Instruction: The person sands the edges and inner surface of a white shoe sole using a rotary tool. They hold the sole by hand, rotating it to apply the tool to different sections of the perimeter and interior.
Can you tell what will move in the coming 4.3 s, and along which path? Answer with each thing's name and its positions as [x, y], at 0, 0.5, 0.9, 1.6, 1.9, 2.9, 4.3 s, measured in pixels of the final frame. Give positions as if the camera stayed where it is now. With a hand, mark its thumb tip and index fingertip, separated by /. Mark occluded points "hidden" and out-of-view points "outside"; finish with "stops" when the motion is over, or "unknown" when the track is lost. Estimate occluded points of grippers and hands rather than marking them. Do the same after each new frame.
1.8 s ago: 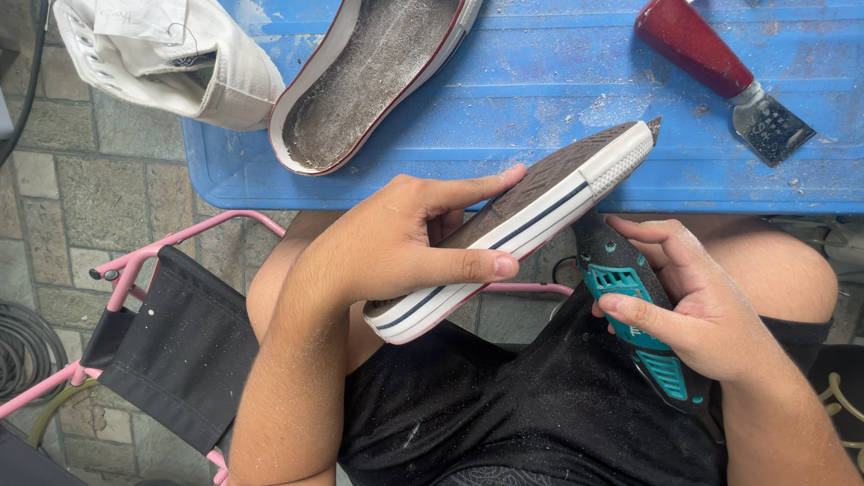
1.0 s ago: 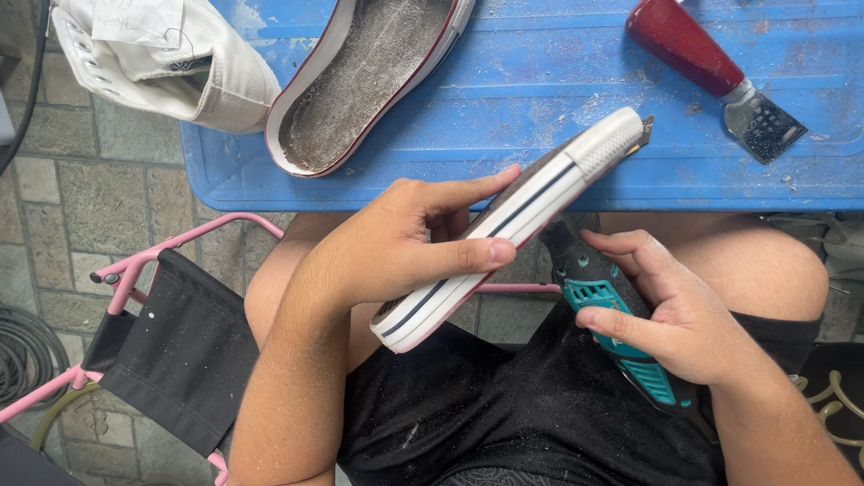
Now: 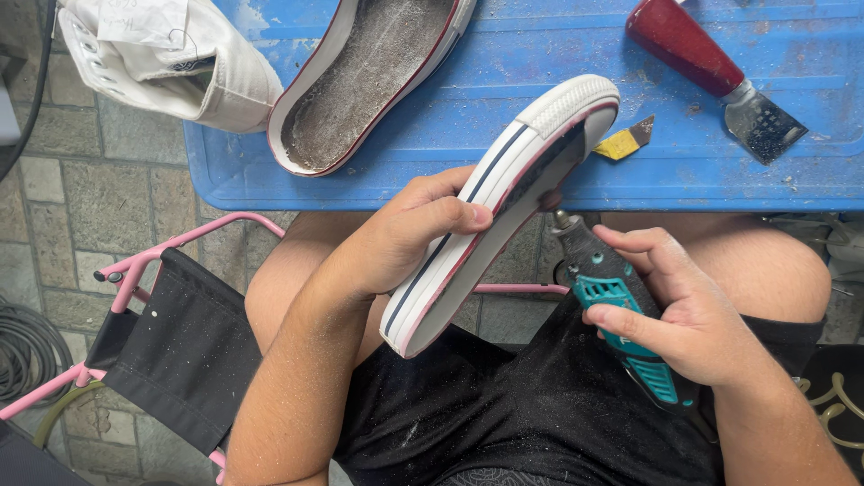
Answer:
teal and black rotary tool: [618, 308] [617, 312] [609, 321] [607, 322] [604, 325] [614, 324] [604, 325]
left hand: [481, 214]/[516, 188] [487, 215]/[522, 190] [483, 216]/[529, 190] [481, 210]/[529, 196] [476, 206]/[523, 201] [464, 200]/[528, 197] [474, 204]/[517, 216]
right hand: [598, 317]/[597, 238] [597, 326]/[597, 245] [590, 337]/[587, 257] [590, 336]/[588, 254] [588, 343]/[584, 263] [598, 343]/[596, 259] [588, 343]/[584, 258]

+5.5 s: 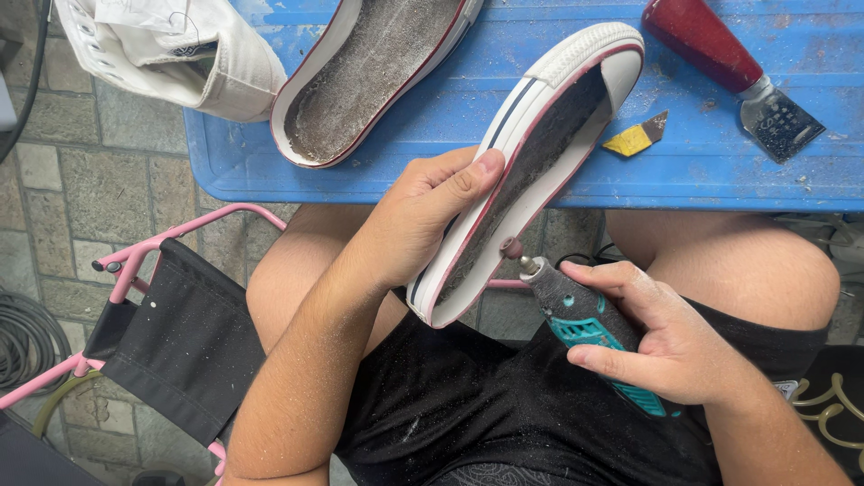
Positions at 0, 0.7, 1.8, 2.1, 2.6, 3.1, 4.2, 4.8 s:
white rubber shoe sole: [524, 173] [519, 172] [516, 180] [515, 179] [513, 174] [514, 174] [514, 172] [528, 139]
teal and black rotary tool: [595, 337] [593, 341] [595, 334] [593, 333] [610, 322] [594, 336] [593, 338] [606, 324]
left hand: [488, 160]/[527, 178] [483, 151]/[528, 173] [481, 152]/[517, 177] [478, 151]/[518, 177] [475, 143]/[526, 163] [482, 147]/[522, 177] [475, 150]/[517, 176] [478, 153]/[525, 138]
right hand: [579, 360]/[568, 275] [579, 364]/[565, 278] [576, 357]/[567, 269] [573, 358]/[564, 270] [591, 348]/[588, 259] [576, 359]/[566, 272] [578, 363]/[567, 275] [588, 349]/[584, 261]

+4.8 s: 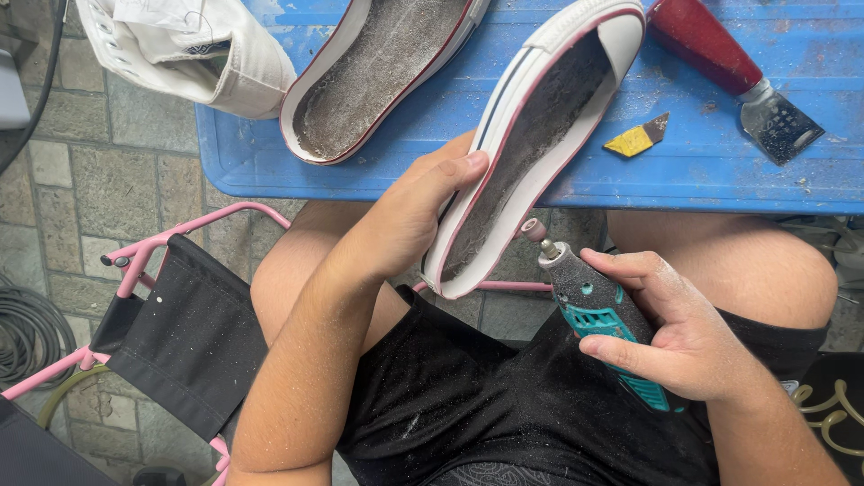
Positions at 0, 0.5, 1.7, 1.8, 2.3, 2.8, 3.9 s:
white rubber shoe sole: [533, 140] [549, 139] [555, 137] [561, 133] [568, 120] [574, 110] [563, 104]
teal and black rotary tool: [607, 325] [597, 327] [591, 326] [583, 334] [584, 335] [582, 331] [579, 325]
left hand: [483, 152]/[529, 139] [503, 160]/[538, 124] [511, 159]/[543, 146] [518, 168]/[538, 137] [529, 183]/[539, 130] [525, 182]/[534, 120] [520, 199]/[521, 128]
right hand: [590, 350]/[586, 262] [575, 351]/[572, 262] [566, 349]/[563, 261] [562, 357]/[552, 273] [565, 358]/[557, 272] [556, 351]/[549, 267] [554, 344]/[546, 260]

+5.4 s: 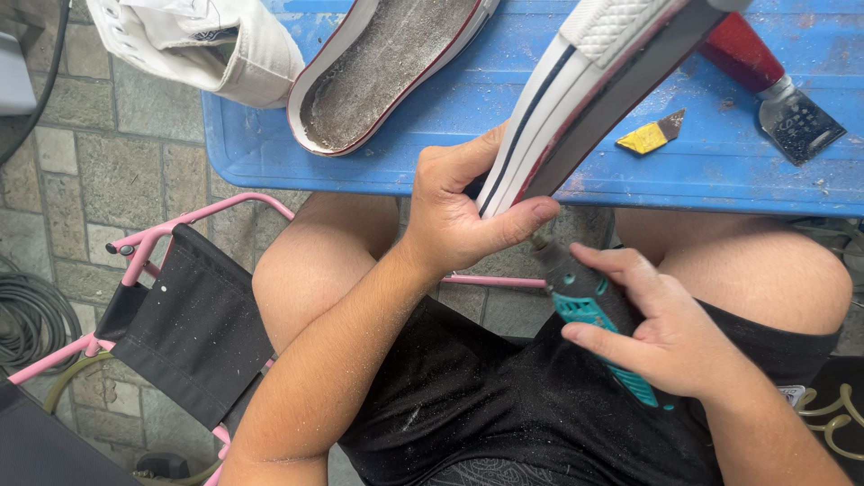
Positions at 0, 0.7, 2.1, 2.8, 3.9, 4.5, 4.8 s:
white rubber shoe sole: [594, 89] [575, 105] [536, 171] [522, 120] [529, 109] outside outside
teal and black rotary tool: [599, 317] [694, 335] [741, 341] [727, 320] [739, 335] [778, 344] [785, 347]
left hand: [551, 214]/[538, 117] [459, 152]/[539, 140] [476, 162]/[505, 173] [463, 159]/[448, 102] [562, 176]/[537, 23] outside outside
right hand: [571, 336]/[572, 254] [721, 370]/[688, 261] [792, 378]/[734, 260] [769, 338]/[681, 258] [791, 339]/[681, 282] [832, 367]/[715, 306] [844, 370]/[718, 308]

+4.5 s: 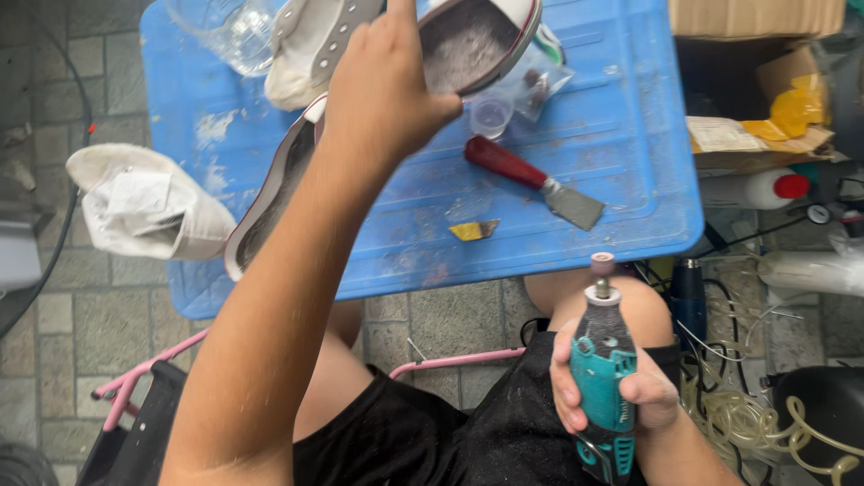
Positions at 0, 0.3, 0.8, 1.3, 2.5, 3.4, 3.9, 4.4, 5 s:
white rubber shoe sole: [439, 57] [483, 4] [474, 22] [474, 22] hidden hidden hidden hidden hidden
white rubber shoe sole: [277, 189] [277, 189] [277, 189] [327, 247] [356, 364] [362, 357] [369, 356] stops
teal and black rotary tool: [605, 378] [606, 380] [619, 377] [602, 393] [509, 401] [494, 391] [491, 384] [490, 380] [485, 391]
left hand: [448, 97]/outside [475, 41]/[458, 3] [365, 109]/[332, 102] [347, 291]/[314, 230] [373, 317]/[398, 308] [377, 331]/[407, 314] [380, 322]/[406, 321] [382, 325]/[404, 315] [386, 332]/[401, 317]
right hand: [633, 391]/[565, 353] [637, 391]/[564, 355] [646, 387]/[573, 342] [625, 410]/[562, 357] [502, 415]/[471, 365] [476, 397]/[459, 361] [464, 384]/[454, 347] [464, 381]/[458, 349] [454, 389]/[452, 359]

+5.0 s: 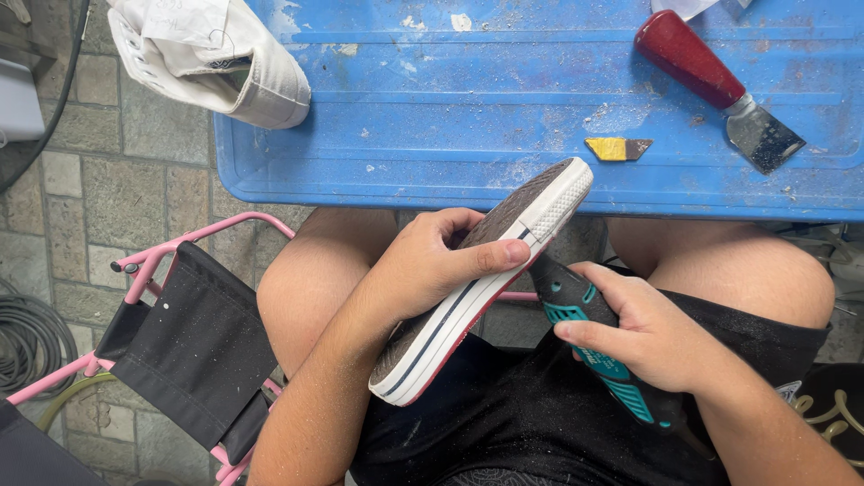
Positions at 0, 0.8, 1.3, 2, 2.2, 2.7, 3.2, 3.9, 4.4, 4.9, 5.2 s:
white rubber shoe sole: [479, 281] [475, 276] [474, 276] [475, 273] [474, 275] [475, 274] [475, 270] [474, 268] [477, 263] [487, 246] [486, 227]
teal and black rotary tool: [594, 337] [579, 338] [585, 333] [585, 335] [585, 335] [585, 335] [576, 339] [589, 325] [595, 334] stops
left hand: [517, 250]/[501, 239] [507, 235]/[501, 235] [506, 235]/[507, 234] [506, 234]/[509, 233] [503, 235]/[509, 234] [505, 236]/[506, 231] [503, 227]/[509, 232] [501, 227]/[508, 230] [490, 220]/[510, 238] [480, 250]/[502, 229] [461, 225]/[495, 237]
right hand: [561, 330]/[547, 296] [553, 339]/[536, 296] [552, 331]/[542, 293] [553, 335]/[539, 298] [553, 336]/[543, 301] [553, 334]/[545, 302] [548, 342]/[535, 302] [559, 324]/[552, 280] [567, 339]/[548, 302] [587, 349]/[557, 298] [583, 342]/[557, 290]

